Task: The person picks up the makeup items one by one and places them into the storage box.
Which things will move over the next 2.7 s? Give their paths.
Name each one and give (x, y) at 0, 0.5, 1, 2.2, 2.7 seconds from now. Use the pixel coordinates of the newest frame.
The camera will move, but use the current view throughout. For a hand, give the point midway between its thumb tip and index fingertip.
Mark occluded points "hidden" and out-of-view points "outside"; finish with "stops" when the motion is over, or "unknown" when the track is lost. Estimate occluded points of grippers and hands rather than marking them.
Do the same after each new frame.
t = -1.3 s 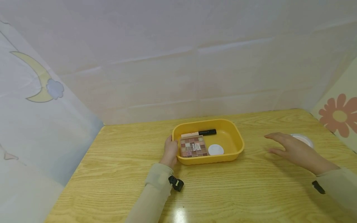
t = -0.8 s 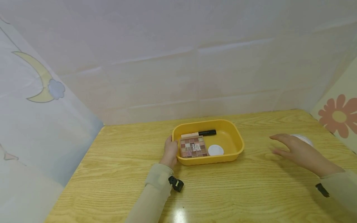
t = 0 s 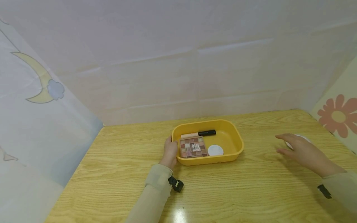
right hand: (280, 144) (283, 143) (287, 141) (294, 142) (295, 140)

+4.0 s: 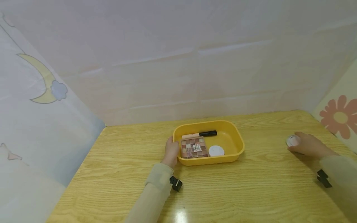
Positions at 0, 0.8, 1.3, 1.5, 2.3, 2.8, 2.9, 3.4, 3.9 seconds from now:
round white powder compact: hidden (293, 144) (288, 144) (286, 145) (279, 146) (273, 145) (271, 145) (262, 142) (253, 140)

